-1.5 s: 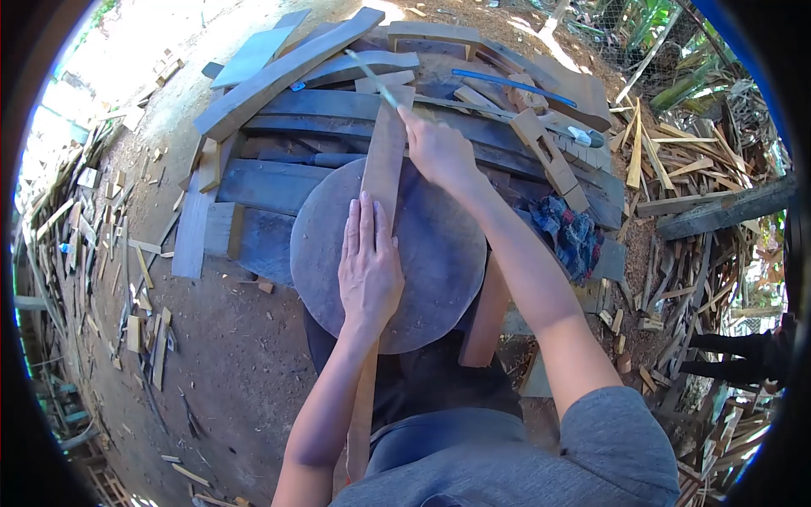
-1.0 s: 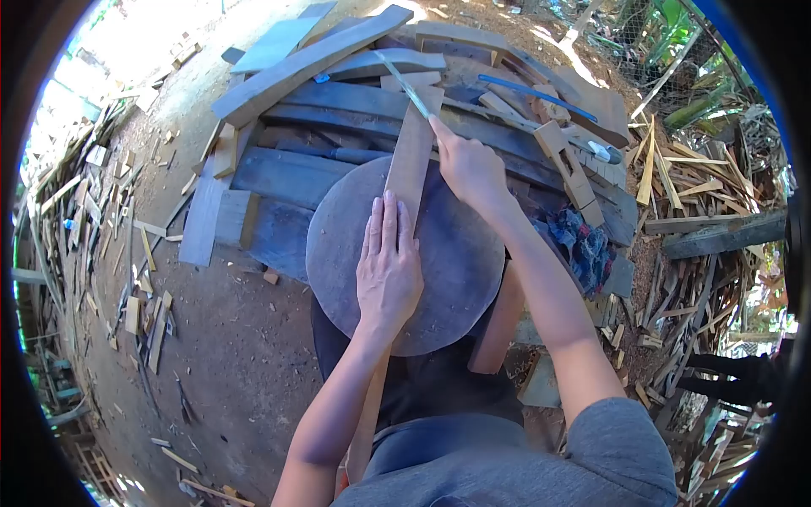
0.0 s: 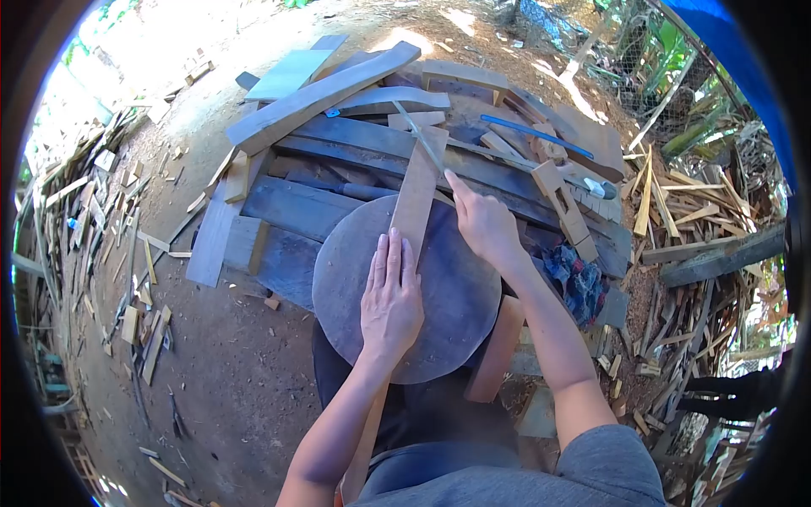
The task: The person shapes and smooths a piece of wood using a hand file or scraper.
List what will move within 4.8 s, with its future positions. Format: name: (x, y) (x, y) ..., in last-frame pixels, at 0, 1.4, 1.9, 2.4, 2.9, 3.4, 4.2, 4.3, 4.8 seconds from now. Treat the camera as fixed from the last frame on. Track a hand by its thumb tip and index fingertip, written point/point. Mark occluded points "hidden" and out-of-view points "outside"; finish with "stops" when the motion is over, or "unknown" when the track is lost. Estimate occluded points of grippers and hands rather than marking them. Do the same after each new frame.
long light-brown wooden plank: (408, 226) hidden (410, 231) (397, 278) (377, 264) (382, 257) (371, 303) (370, 302) (336, 294)
thin metal scraper blade: (422, 139) (416, 129) (450, 119) (509, 181) (507, 173) (508, 171) (502, 176) (501, 176) (496, 182)
right hand: (455, 194)/(448, 172) (446, 188)/(439, 166) (467, 158)/(462, 142) (500, 238)/(506, 208) (499, 238)/(504, 208) (500, 238)/(504, 210) (498, 237)/(501, 209) stops

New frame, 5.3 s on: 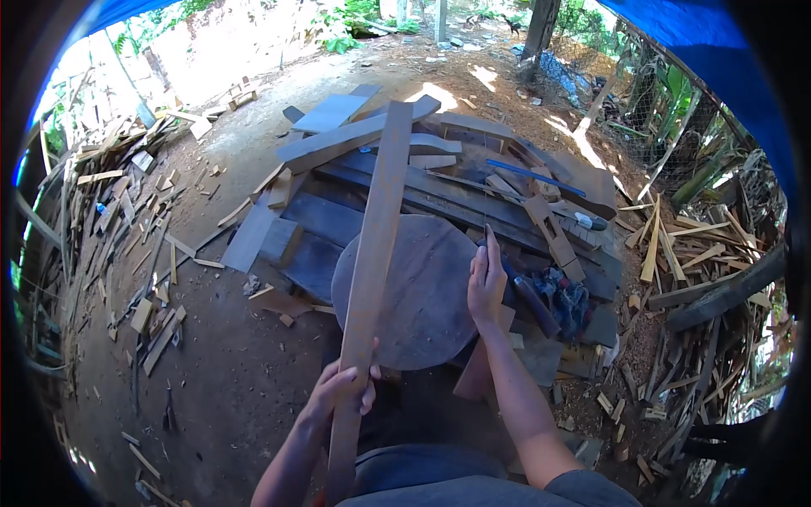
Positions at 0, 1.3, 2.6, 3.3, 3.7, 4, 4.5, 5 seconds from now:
long light-brown wooden plank: (367, 285) (442, 286) (441, 299) (441, 296) (436, 290) stops
thin metal scraper blade: (485, 203) (491, 192) (471, 221) (381, 191) (389, 219) (372, 172) (372, 172) (396, 193)
left hand: (351, 370)/(370, 342) (477, 340)/(481, 335) (472, 350)/(475, 310) (459, 319)/(422, 273) (446, 298)/(422, 261) stops
right hand: (483, 248)/(487, 227) (491, 246)/(487, 228) (476, 249)/(474, 232) (423, 234)/(415, 214) (435, 259)/(425, 239) (409, 205)/(404, 188) (408, 205)/(401, 190) (433, 227)/(424, 206)

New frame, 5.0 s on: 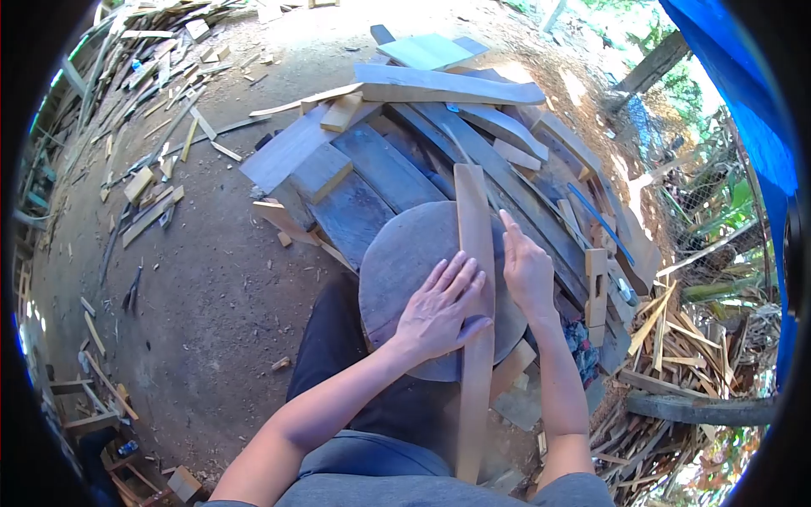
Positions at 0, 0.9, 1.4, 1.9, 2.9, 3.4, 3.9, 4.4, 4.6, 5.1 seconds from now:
thin metal scraper blade: (483, 181) (457, 141) (449, 141) (448, 142) (447, 140) (457, 143) (459, 143) (457, 140) (457, 156) (453, 150)
right hand: (506, 239)/(507, 211) (486, 193)/(483, 168) (480, 200)/(477, 172) (478, 200)/(477, 173) (477, 195)/(476, 170) (486, 191)/(483, 168) (483, 187)/(482, 166) (482, 188)/(482, 167) (485, 220)/(484, 196) (479, 211)/(478, 186)

